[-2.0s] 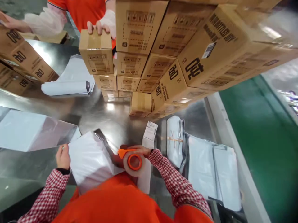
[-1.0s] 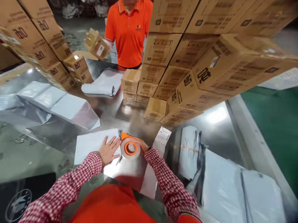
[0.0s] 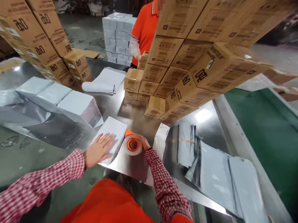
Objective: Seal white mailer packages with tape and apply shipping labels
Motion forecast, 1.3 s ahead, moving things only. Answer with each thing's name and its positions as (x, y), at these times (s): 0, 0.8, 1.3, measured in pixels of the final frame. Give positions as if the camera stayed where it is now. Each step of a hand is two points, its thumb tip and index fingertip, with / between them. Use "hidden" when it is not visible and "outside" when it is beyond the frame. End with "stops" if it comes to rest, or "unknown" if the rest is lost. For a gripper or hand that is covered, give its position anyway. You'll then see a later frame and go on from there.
orange tape dispenser: (132, 143) (121, 178) (139, 191)
white mailer package: (109, 139) (110, 133) (111, 134)
left hand: (115, 154)/(118, 139) (122, 151)/(121, 138) (114, 154)/(123, 147)
right hand: (135, 136)/(133, 134) (123, 173)/(119, 164) (139, 190)/(136, 175)

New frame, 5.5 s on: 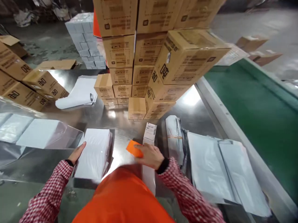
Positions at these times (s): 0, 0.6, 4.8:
orange tape dispenser: (137, 150) (137, 154) (94, 161)
white mailer package: hidden (95, 148) (124, 130)
white mailer package: (47, 134) (47, 134) (74, 167)
right hand: (134, 158)/(133, 148) (135, 162)/(134, 154) (96, 150)/(95, 152)

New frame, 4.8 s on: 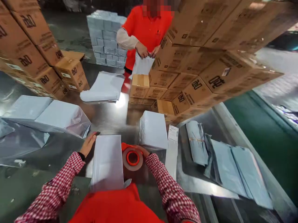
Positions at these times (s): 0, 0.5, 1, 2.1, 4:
orange tape dispenser: (132, 157) (147, 186) (142, 162) (134, 161) (137, 176)
white mailer package: (108, 162) (110, 158) (112, 154) (108, 153) hidden
right hand: (134, 147)/(129, 148) (149, 173)/(141, 168) (147, 154)/(141, 155) (139, 153)/(133, 149) (141, 190)/(134, 169)

